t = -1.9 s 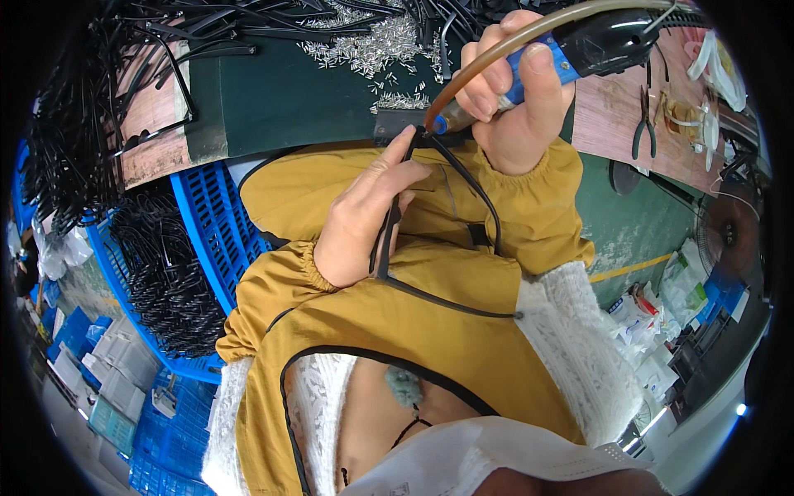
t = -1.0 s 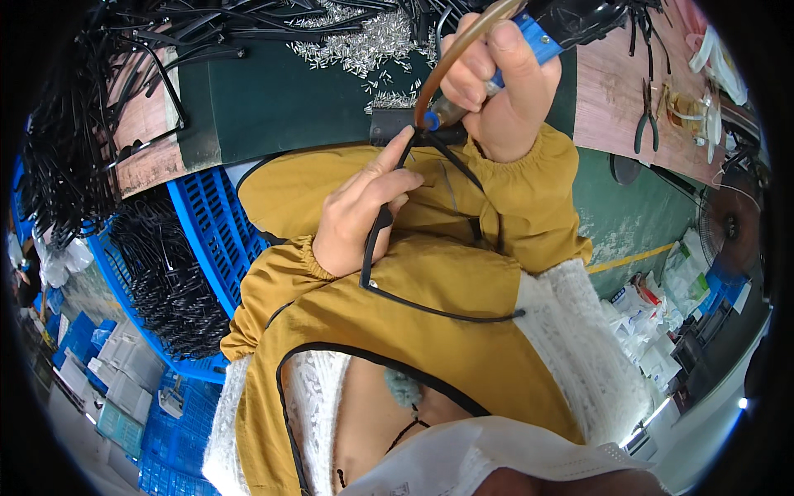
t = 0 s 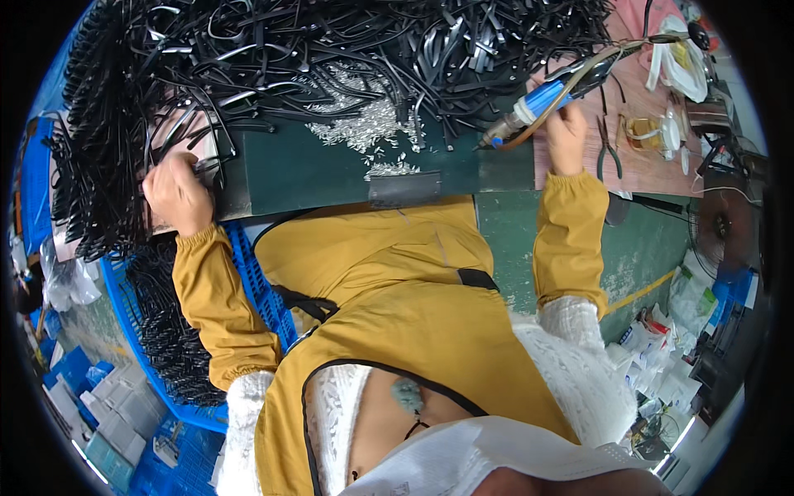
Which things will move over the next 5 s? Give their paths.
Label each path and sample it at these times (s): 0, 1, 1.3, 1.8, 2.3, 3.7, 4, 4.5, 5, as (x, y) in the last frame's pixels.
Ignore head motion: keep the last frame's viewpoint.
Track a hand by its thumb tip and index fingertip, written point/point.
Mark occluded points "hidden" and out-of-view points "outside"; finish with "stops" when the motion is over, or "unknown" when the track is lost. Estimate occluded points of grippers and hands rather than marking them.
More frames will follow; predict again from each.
black eyeglass frame: hidden hidden hidden hidden hidden (376, 235) (386, 239) (376, 233) (315, 208)
black eyeglass temple arm: hidden (600, 116) (577, 177) (472, 159) (431, 169) (450, 152) (467, 151) (450, 162) (408, 223)
left hand: (182, 154)/(193, 147) (328, 265)/(348, 251) (329, 263)/(348, 246) (325, 235)/(347, 213) outside (406, 239)/(373, 208) (421, 240)/(395, 217) (396, 224)/(367, 202) (295, 176)/(327, 173)
right hand: (540, 88)/(533, 78) (651, 114)/(645, 98) (606, 168)/(596, 154) (456, 152)/(446, 146) (434, 166)/(433, 159) (421, 164)/(419, 157) (422, 166)/(422, 159) (416, 182)/(408, 170) (323, 104)/(325, 92)

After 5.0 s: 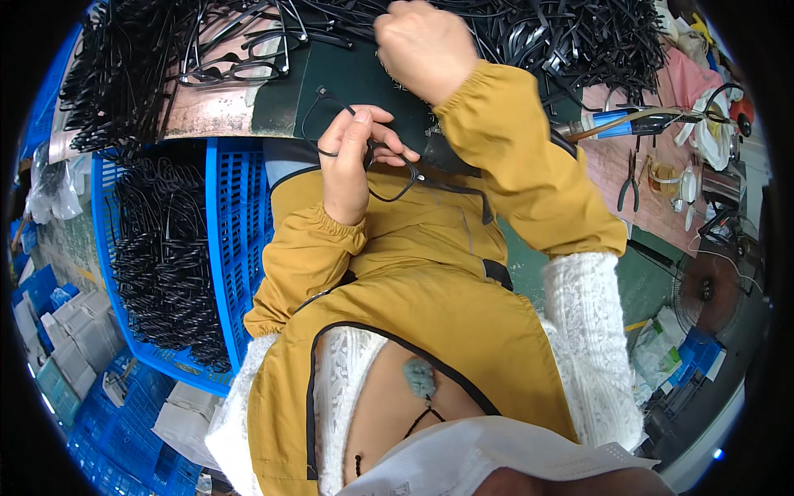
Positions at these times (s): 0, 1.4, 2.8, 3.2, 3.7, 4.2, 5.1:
blue and black electric screwdriver: (612, 123) (612, 123) (567, 139) (581, 109) (571, 120) (550, 102) (608, 122)
black eyeglass frame: (365, 149) (428, 198) (439, 221) (431, 219) (415, 214) (408, 211) (236, 69)
black eyeglass temple arm: (459, 190) (391, 277) (343, 239) (343, 274) (498, 190) (495, 205) hidden
black eyeglass temple arm: hidden (456, 100) (407, 119) (394, 100) (458, 300) (453, 307) hidden
left hand: (356, 109)/(387, 117) (450, 161)/(474, 164) (455, 179)/(468, 182) (437, 160)/(471, 175) (447, 195)/(460, 187) (439, 194)/(447, 185) (203, 58)/(186, 37)
right hand: (402, 50)/(406, 40) (509, 164)/(516, 149) (566, 135)/(550, 119) (604, 105)/(576, 86) (580, 112)/(554, 91) (552, 91)/(531, 93) (620, 120)/(606, 104)

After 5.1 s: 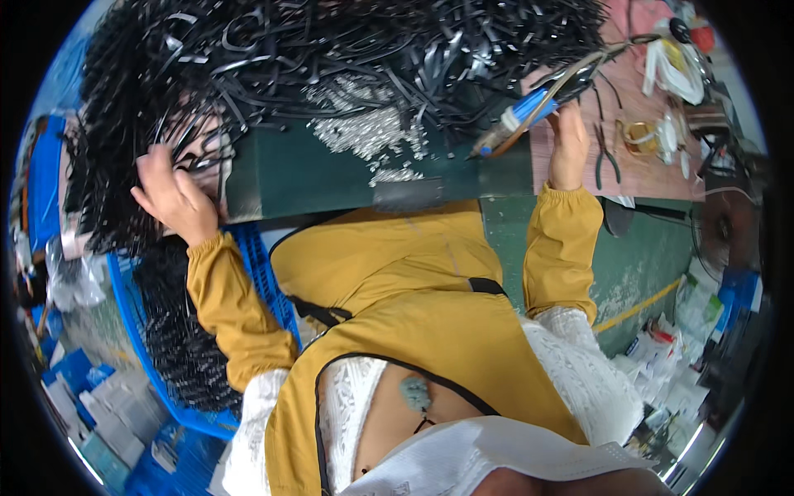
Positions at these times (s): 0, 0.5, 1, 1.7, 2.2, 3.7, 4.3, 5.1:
blue and black electric screwdriver: (533, 108) (533, 108) (533, 108) (533, 108) (533, 108) (533, 108) (533, 108) (504, 111)
black eyeglass frame: hidden hidden hidden (353, 188) (386, 242) (398, 251) (373, 229) (412, 260)
black eyeglass temple arm: hidden hidden (488, 228) (454, 166) (446, 163) (410, 249) (380, 229) (408, 259)
black eyeglass temple arm: hidden hidden hidden hidden hidden (448, 162) (354, 137) (350, 160)
left hand: (175, 167)/(156, 153) (256, 56)/(243, 44) outside (348, 166)/(337, 140) (408, 246)/(381, 222) (404, 228)/(430, 221) (377, 199)/(394, 175) (403, 218)/(423, 214)
right hand: (564, 101)/(547, 89) (577, 59)/(576, 60) (478, 201)/(480, 174) (426, 174)/(432, 165) (413, 174)/(416, 169) (418, 180)/(418, 175) (524, 164)/(516, 148) (530, 100)/(497, 90)

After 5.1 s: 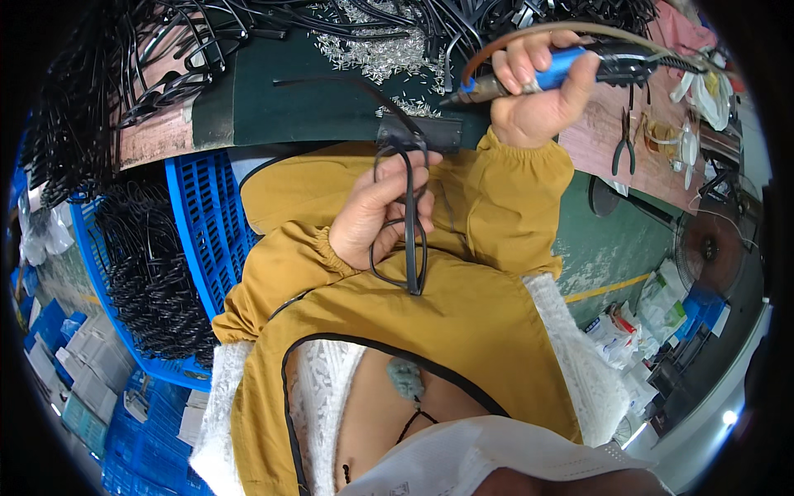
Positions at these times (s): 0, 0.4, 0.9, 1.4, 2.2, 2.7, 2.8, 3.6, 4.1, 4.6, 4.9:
blue and black electric screwdriver: (562, 67) (563, 129) (538, 125) (548, 63) (527, 89) (517, 80) (526, 81) (553, 101) (555, 103) (515, 76) (537, 74)
black eyeglass frame: (413, 213) (422, 212) (417, 213) (378, 176) (390, 210) (414, 217) (403, 213) (383, 203) (394, 206) stops
black eyeglass temple arm: (409, 211) (405, 222) (396, 223) (376, 179) (475, 182) (472, 182) (469, 179) (462, 163) (483, 167) (478, 177) (478, 178)
black eyeglass temple arm: (354, 83) (361, 99) (357, 108) (314, 58) (445, 294) (464, 298) (458, 292) (439, 298) (449, 294) stops
left hand: (412, 162)/(431, 160) (430, 166)/(435, 167) (427, 164)/(438, 165) (353, 145)/(404, 126) (402, 194)/(421, 164) (396, 198)/(428, 168) (395, 200)/(427, 168) (403, 188)/(424, 164) stops
right hand: (596, 66)/(560, 42) (599, 147)/(565, 93) (555, 141)/(525, 97) (584, 54)/(546, 38) (570, 83)/(509, 71) (550, 69)/(511, 40) (566, 59)/(514, 29) (464, 166)/(458, 159) (546, 87)/(538, 54) (543, 59)/(499, 29) (574, 58)/(530, 32)

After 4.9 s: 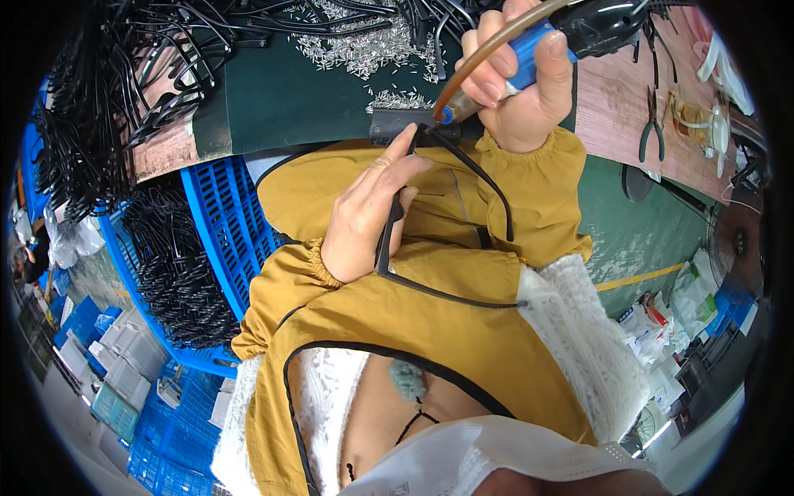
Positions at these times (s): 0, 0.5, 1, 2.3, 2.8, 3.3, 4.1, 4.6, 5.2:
blue and black electric screwdriver: (533, 52) (502, 43) (603, 57) (610, 58) stops
black eyeglass frame: (395, 208) (389, 210) (174, 222) hidden hidden hidden hidden hidden hidden
black eyeglass frame: hidden hidden outside hidden (346, 158) (383, 169) (317, 136) (355, 150) (402, 196)
black eyeglass temple arm: hidden hidden hidden (666, 121) (522, 125) (511, 93) (346, 123) (372, 185) (416, 205)
black eyeglass temple arm: hidden hidden hidden hidden hidden hidden hidden (468, 103) (451, 92)
left hand: (400, 189)/(424, 162) (396, 189)/(417, 167) (207, 200)/(188, 196) unknown
right hand: (568, 28)/(515, 4) (507, 14)/(480, 14) (623, 33)/(599, 20) (730, 136)/(727, 122) (485, 107)/(479, 99) (453, 105)/(455, 97) outside (490, 88)/(483, 78) (427, 111)/(428, 103)

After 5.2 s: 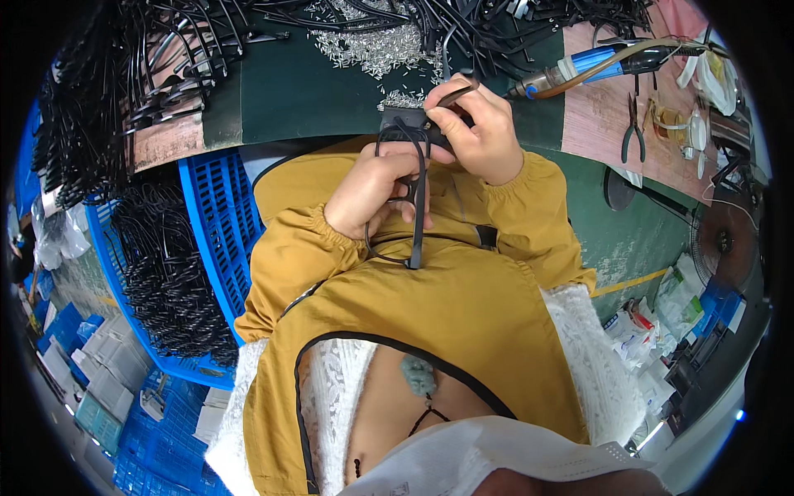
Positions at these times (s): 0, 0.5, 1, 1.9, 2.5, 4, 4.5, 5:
blue and black electric screwdriver: (595, 64) (595, 64) (551, 47) (537, 110) (542, 55) (496, 56) (539, 49) (529, 54)
black eyeglass frame: (404, 192) (386, 136) (360, 166) (420, 200) (395, 196) (392, 203) (402, 201) (404, 201)
black eyeglass temple arm: (421, 198) (406, 135) (362, 164) (403, 212) (387, 208) (460, 161) (470, 164) (469, 164)
black eyeglass temple arm: (455, 94) (406, 59) (258, 79) (352, 97) (311, 88) (451, 285) (458, 280) (460, 279)
left hand: (418, 160)/(446, 160) (400, 96)/(402, 69) (348, 120)/(380, 118) (429, 158)/(433, 160) (383, 142)/(422, 148) (392, 191)/(412, 169) (400, 187)/(419, 164) (385, 186)/(418, 164)
right hand: (433, 111)/(434, 103) (622, 99)/(617, 74) (594, 28)/outside (579, 120)/(532, 77) (581, 46)/(541, 27) (496, 19)/(480, 24) (563, 9)/outside (556, 23)/(526, 3)

